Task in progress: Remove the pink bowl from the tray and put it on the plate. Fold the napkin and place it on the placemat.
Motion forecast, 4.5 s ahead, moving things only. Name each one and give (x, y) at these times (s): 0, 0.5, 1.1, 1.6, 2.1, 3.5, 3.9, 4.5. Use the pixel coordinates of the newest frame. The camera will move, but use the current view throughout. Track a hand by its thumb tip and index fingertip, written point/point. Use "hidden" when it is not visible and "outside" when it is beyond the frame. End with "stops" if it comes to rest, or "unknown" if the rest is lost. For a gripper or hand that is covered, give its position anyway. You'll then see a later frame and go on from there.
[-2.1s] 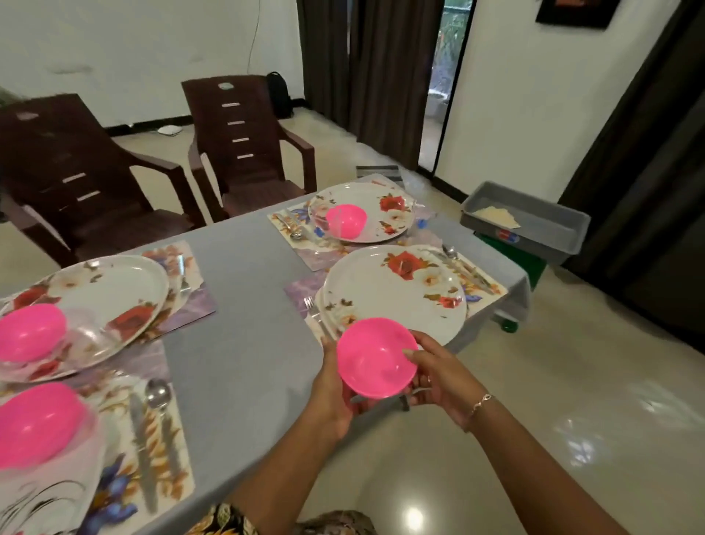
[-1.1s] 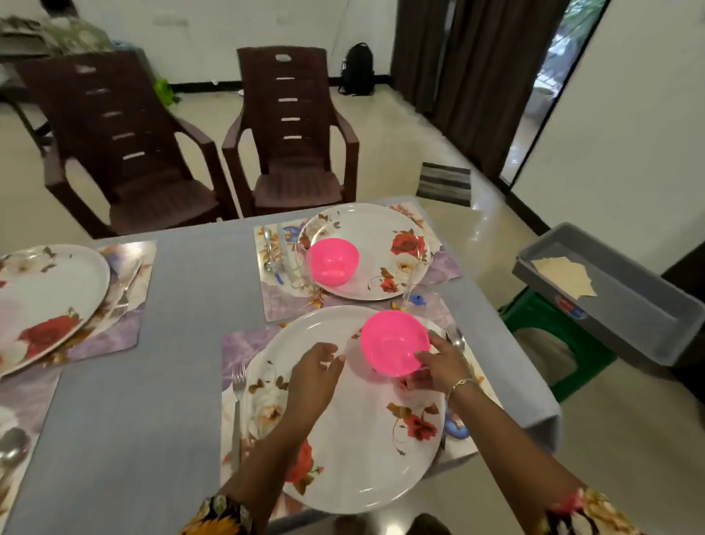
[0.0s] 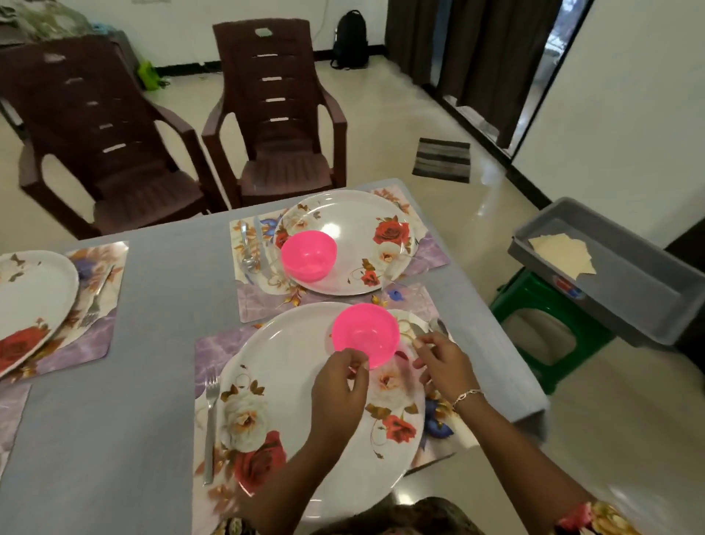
left hand: (362, 363)/(366, 355) (544, 378)/(535, 378) (308, 470)/(308, 461) (205, 534)/(200, 532) (209, 527)/outside (636, 307)/(624, 285) (591, 243)/(579, 235) (556, 237)/(547, 237)
right hand: (417, 342)/(414, 342) (555, 389)/(547, 387) (510, 419)/(502, 404) (495, 430)/(496, 408) (493, 419)/(492, 412) outside (665, 269)/(670, 271) (601, 248)/(594, 248)

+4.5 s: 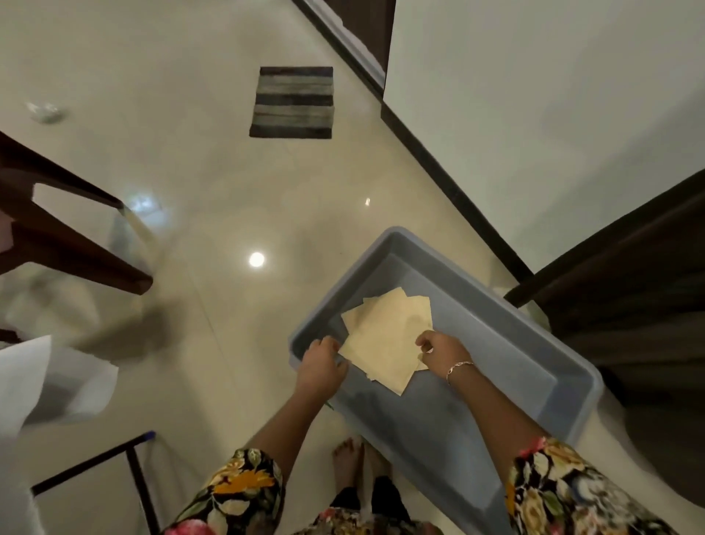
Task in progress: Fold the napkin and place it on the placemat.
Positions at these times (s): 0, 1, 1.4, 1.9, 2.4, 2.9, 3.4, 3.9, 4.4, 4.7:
pale yellow napkin: (387, 340) (385, 341) (393, 335) (435, 463) hidden hidden hidden hidden hidden outside
left hand: (346, 355)/(337, 345) (354, 350)/(347, 345) (353, 358)/(343, 352) (309, 389)/(338, 373) unknown
right hand: (424, 356)/(418, 346) (406, 332)/(406, 322) (407, 330)/(408, 330) (463, 420)/(437, 407) unknown

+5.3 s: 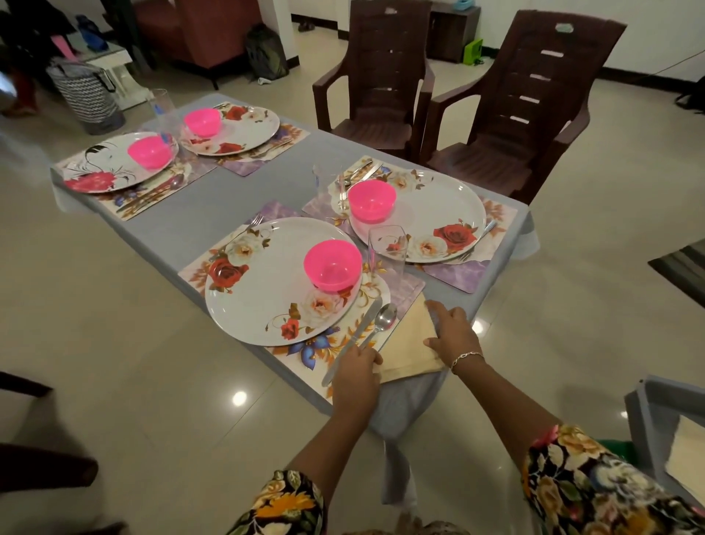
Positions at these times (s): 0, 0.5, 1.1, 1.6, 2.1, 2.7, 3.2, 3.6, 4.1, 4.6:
pale yellow napkin: (689, 454) (689, 454) (689, 454) (689, 454) (689, 454) (689, 454) outside outside outside outside
left hand: (369, 364)/(376, 354) (380, 411)/(376, 389) (412, 419)/(397, 394) (593, 436)/(570, 403) outside outside outside/(703, 427) outside outside outside
right hand: (425, 340)/(428, 304) (441, 338)/(441, 317) (488, 407)/(483, 360) (657, 484)/(657, 443) outside outside outside outside outside outside

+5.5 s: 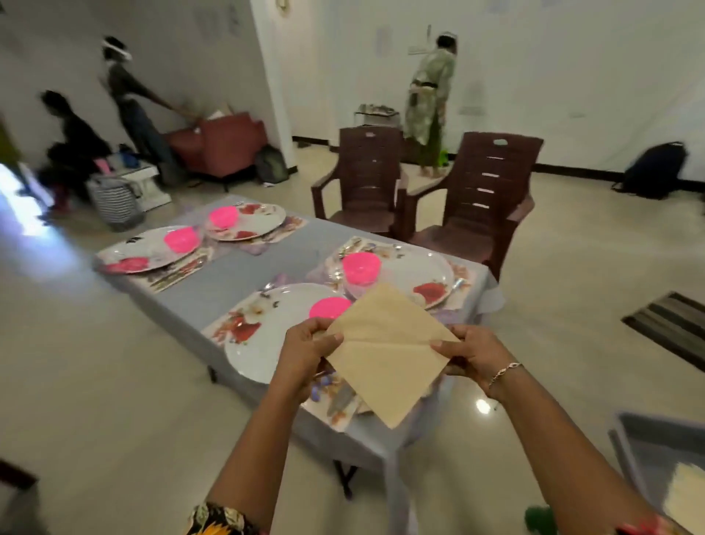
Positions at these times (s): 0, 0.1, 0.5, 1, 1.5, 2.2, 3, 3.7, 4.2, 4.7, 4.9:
pale yellow napkin: (390, 351) (336, 353) (166, 379) (60, 325) (48, 290) (82, 307) (106, 257) (153, 256) (192, 270) (201, 270) (202, 272)
left hand: (340, 340)/(343, 334) (287, 348)/(288, 337) (94, 379)/(91, 375) outside outside (51, 320)/(51, 319) (80, 267)/(77, 262) (127, 258)/(131, 255) (165, 281)/(160, 276) (178, 279)/(171, 274) (180, 278)/(174, 274)
right hand: (430, 345)/(429, 340) (380, 346)/(376, 334) (225, 344)/(208, 344) (113, 294)/(94, 287) (87, 254)/(80, 255) (120, 282)/(109, 276) (140, 240)/(133, 236) (165, 246)/(168, 248) (205, 263)/(212, 262) (218, 263)/(220, 262) (219, 264)/(225, 263)

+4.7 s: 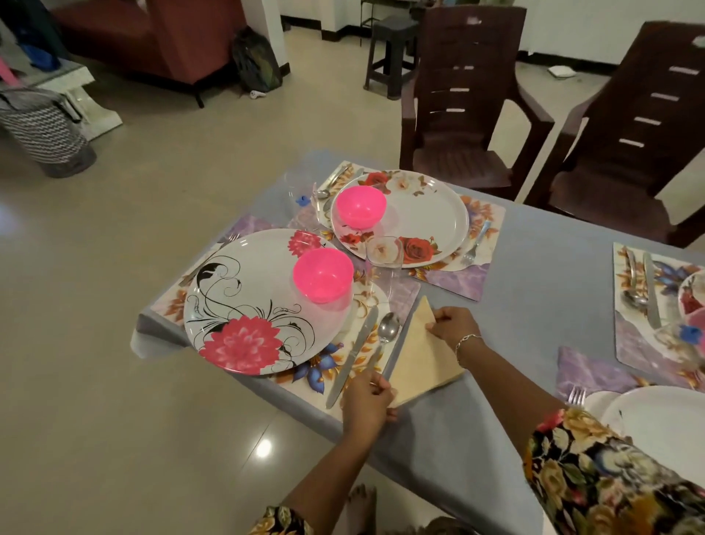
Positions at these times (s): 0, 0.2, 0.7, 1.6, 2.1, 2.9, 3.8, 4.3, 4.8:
pale yellow napkin: (423, 360) (420, 358) (405, 359) (416, 356) (416, 356) hidden hidden hidden hidden
left hand: (393, 388)/(389, 389) (388, 379)/(387, 383) (387, 375)/(385, 376) (394, 383)/(383, 375) (554, 450)/(532, 459) outside outside outside outside
right hand: (427, 328)/(425, 322) (425, 326)/(428, 320) (404, 369)/(413, 339) (431, 349)/(451, 348) (577, 462)/(576, 448) outside outside outside outside

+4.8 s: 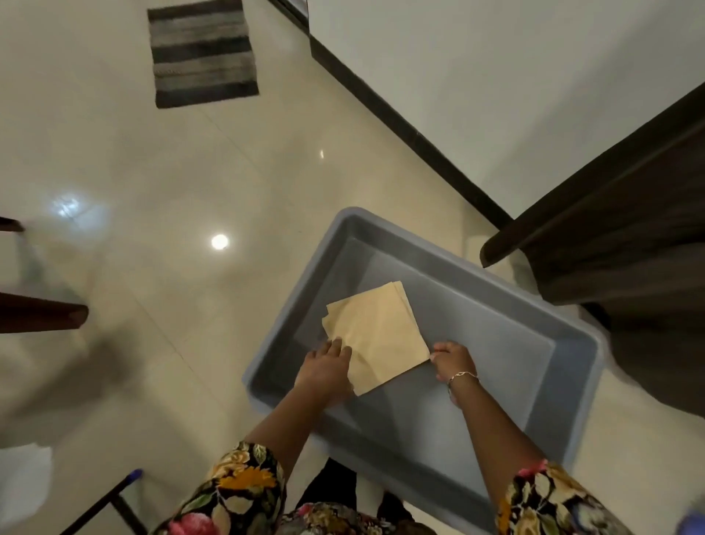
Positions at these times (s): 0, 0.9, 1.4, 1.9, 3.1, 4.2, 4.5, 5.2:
pale yellow napkin: (377, 336) (366, 337) (372, 342) (432, 429) outside hidden hidden hidden
left hand: (353, 376)/(350, 339) (360, 379)/(351, 340) (348, 364)/(333, 341) (345, 408)/(350, 391) unknown
right hand: (432, 359)/(429, 350) (401, 378)/(406, 368) (400, 348)/(408, 351) (512, 414)/(527, 424) unknown

